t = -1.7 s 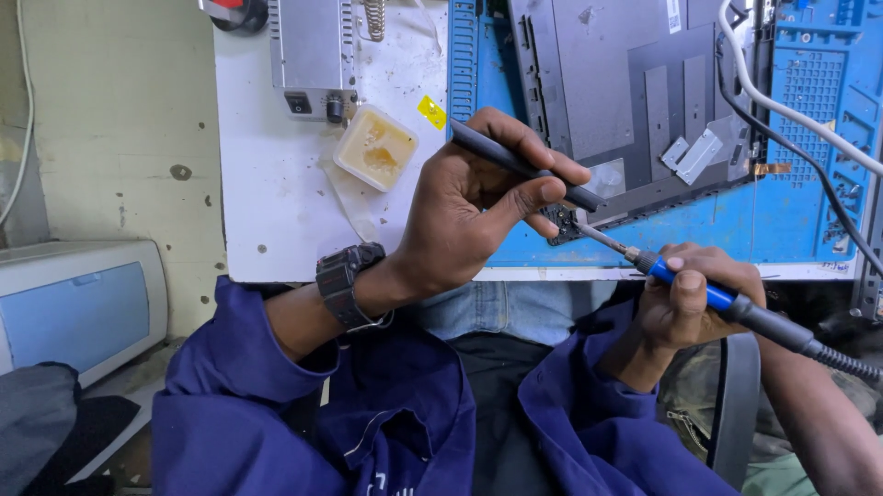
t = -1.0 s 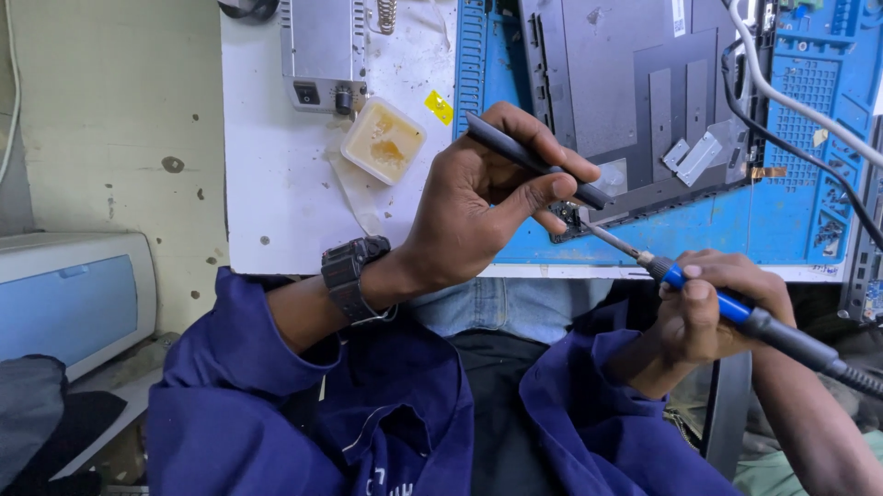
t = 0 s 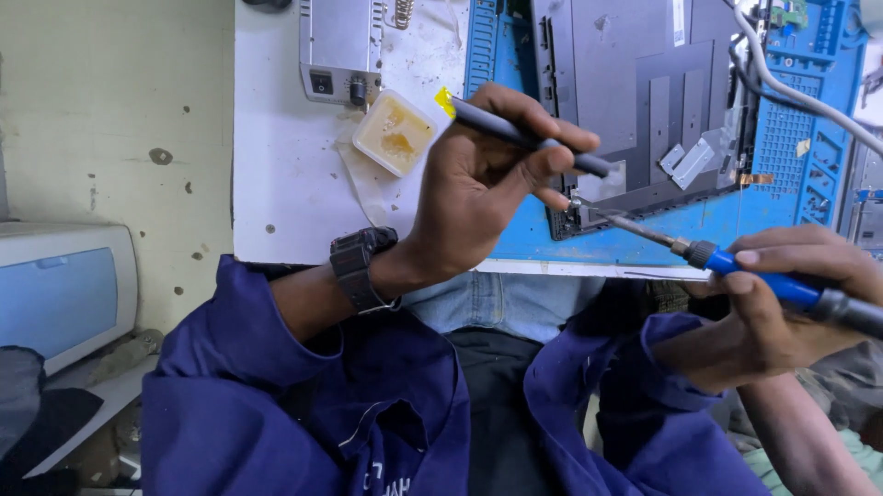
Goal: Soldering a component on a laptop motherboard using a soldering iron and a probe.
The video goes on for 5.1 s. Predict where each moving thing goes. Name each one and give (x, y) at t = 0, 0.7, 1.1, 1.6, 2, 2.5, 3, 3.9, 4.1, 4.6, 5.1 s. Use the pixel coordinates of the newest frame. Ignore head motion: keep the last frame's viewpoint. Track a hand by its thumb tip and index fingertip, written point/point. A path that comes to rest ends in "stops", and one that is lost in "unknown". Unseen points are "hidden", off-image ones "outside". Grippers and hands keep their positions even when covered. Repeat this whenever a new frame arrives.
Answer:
blue-handled soldering iron: (786, 288) (754, 223) (721, 231) (697, 223) (698, 220) (705, 224) (695, 225) (702, 218) (697, 218) (698, 223) (749, 253)
long black plastic strip: (530, 138) (519, 126) (521, 133) (523, 136) (524, 137) (524, 137) (526, 137) (528, 138) (530, 138) (529, 139) (547, 118)
left hand: (564, 158)/(553, 132) (554, 141)/(536, 121) (557, 148)/(539, 131) (559, 150)/(542, 135) (561, 153)/(543, 135) (560, 153)/(542, 138) (560, 155)/(544, 136) (562, 154)/(546, 139) (563, 155)/(547, 139) (561, 156)/(547, 139) (575, 135)/(560, 120)
right hand: (733, 267)/(751, 254) (693, 238)/(697, 218) (679, 237)/(679, 215) (656, 229)/(665, 214) (655, 221)/(665, 211) (660, 225)/(672, 212) (652, 221)/(667, 212) (658, 215)/(669, 205) (654, 214)/(666, 208) (653, 221)/(665, 212) (715, 256)/(730, 244)

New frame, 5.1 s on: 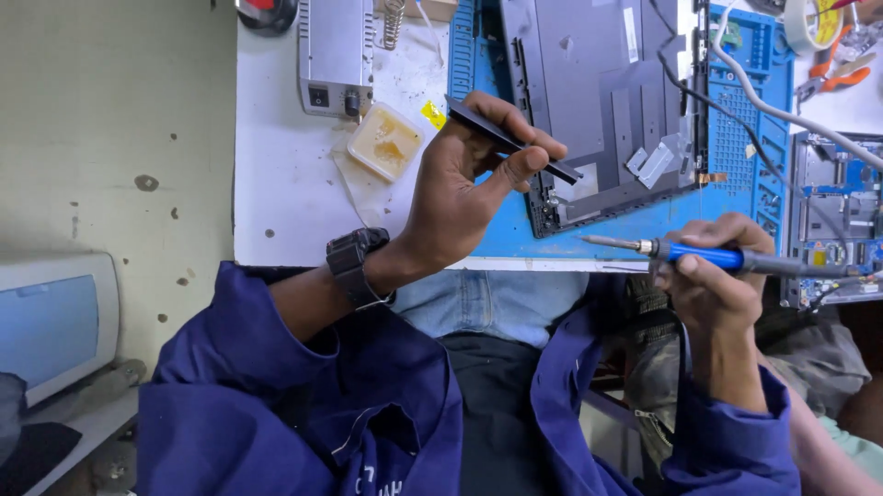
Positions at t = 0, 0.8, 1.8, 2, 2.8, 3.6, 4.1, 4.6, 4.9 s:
blue-handled soldering iron: (711, 258) (682, 258) (683, 257) (685, 257) (685, 259) (680, 292) (674, 283) stops
long black plastic strip: (513, 141) (531, 158) (536, 161) stops
left hand: (539, 155)/(525, 142) (553, 175)/(538, 155) (560, 175)/(543, 156) stops
right hand: (680, 261)/(693, 250) (658, 257)/(659, 246) (654, 252)/(657, 246) (659, 253)/(664, 247) (654, 254)/(661, 248) (646, 286)/(659, 271) (643, 278)/(657, 267) stops

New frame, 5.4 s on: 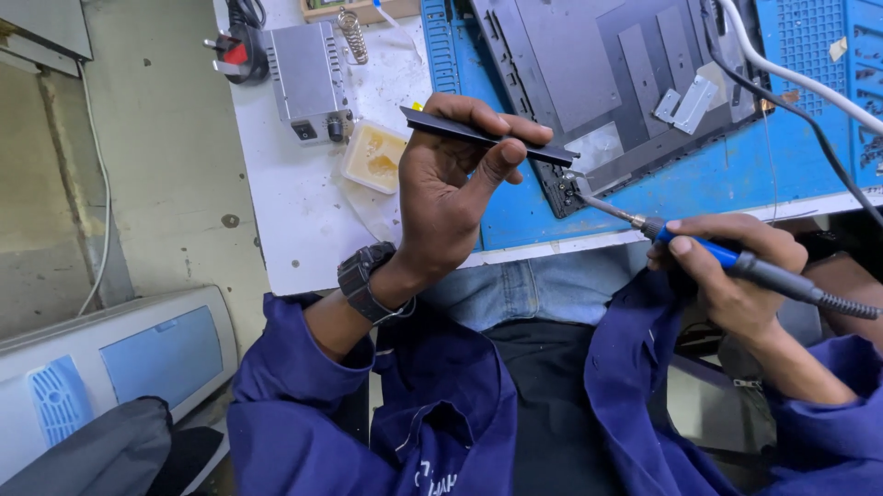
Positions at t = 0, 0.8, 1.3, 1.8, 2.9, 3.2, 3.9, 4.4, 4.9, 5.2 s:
blue-handled soldering iron: (711, 254) (697, 261) (699, 261) (692, 258) (716, 227) (713, 237) (649, 305) stops
right hand: (672, 233)/(674, 225) (661, 246)/(664, 234) (657, 249)/(663, 236) (652, 246)/(657, 237) (671, 229)/(680, 218) (670, 245)/(687, 221) (618, 280)/(620, 273) (614, 279)/(615, 271) stops

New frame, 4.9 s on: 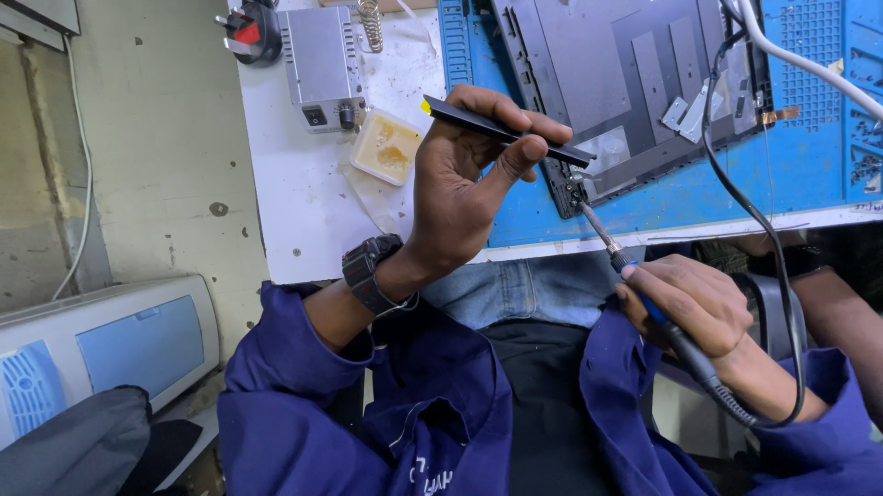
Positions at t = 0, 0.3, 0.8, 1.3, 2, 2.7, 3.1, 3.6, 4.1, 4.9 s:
blue-handled soldering iron: (651, 306) (651, 304) (654, 302) (656, 301) (657, 302) (717, 225) stops
right hand: (620, 282)/(626, 272) (619, 281)/(628, 273) (622, 282)/(631, 269) (622, 289)/(633, 267) (623, 293)/(634, 270) (680, 228)/(687, 211) (678, 226)/(685, 210) stops

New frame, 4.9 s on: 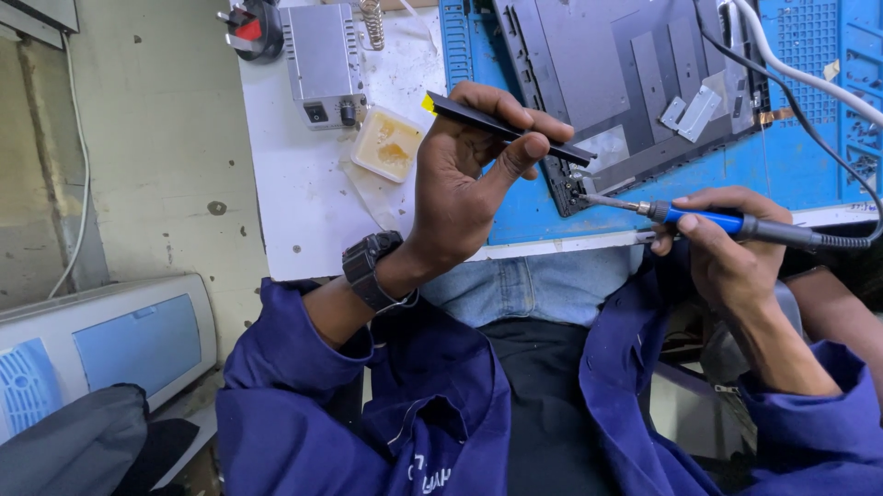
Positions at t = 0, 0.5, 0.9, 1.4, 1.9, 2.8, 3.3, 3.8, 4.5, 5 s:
right hand: (674, 219)/(680, 206) (676, 223)/(683, 210) (678, 218)/(684, 205) (680, 219)/(685, 208) (675, 226)/(680, 207) (679, 217)/(683, 204) (680, 222)/(687, 207) (703, 224)/(691, 203) (672, 231)/(681, 217) (678, 224)/(684, 209)

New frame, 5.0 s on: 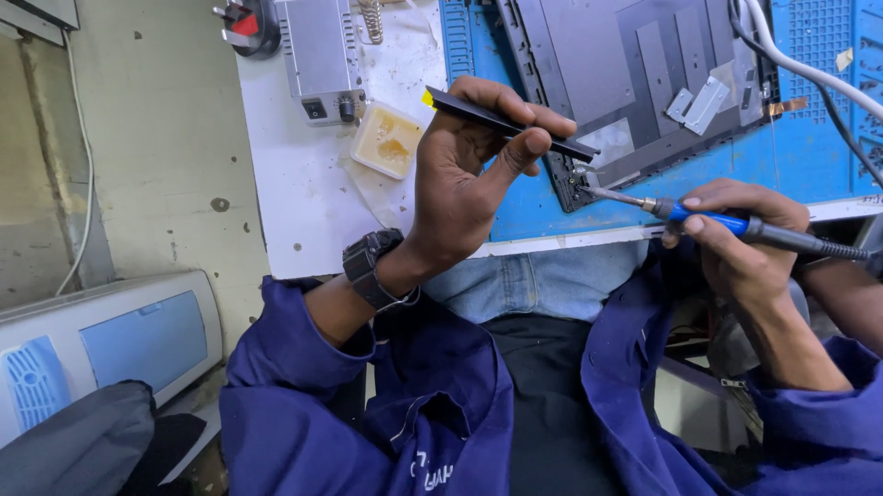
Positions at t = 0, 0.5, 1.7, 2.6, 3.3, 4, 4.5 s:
blue-handled soldering iron: (716, 222) (720, 224) (719, 240) (724, 234) (711, 234) (715, 218) (712, 221)

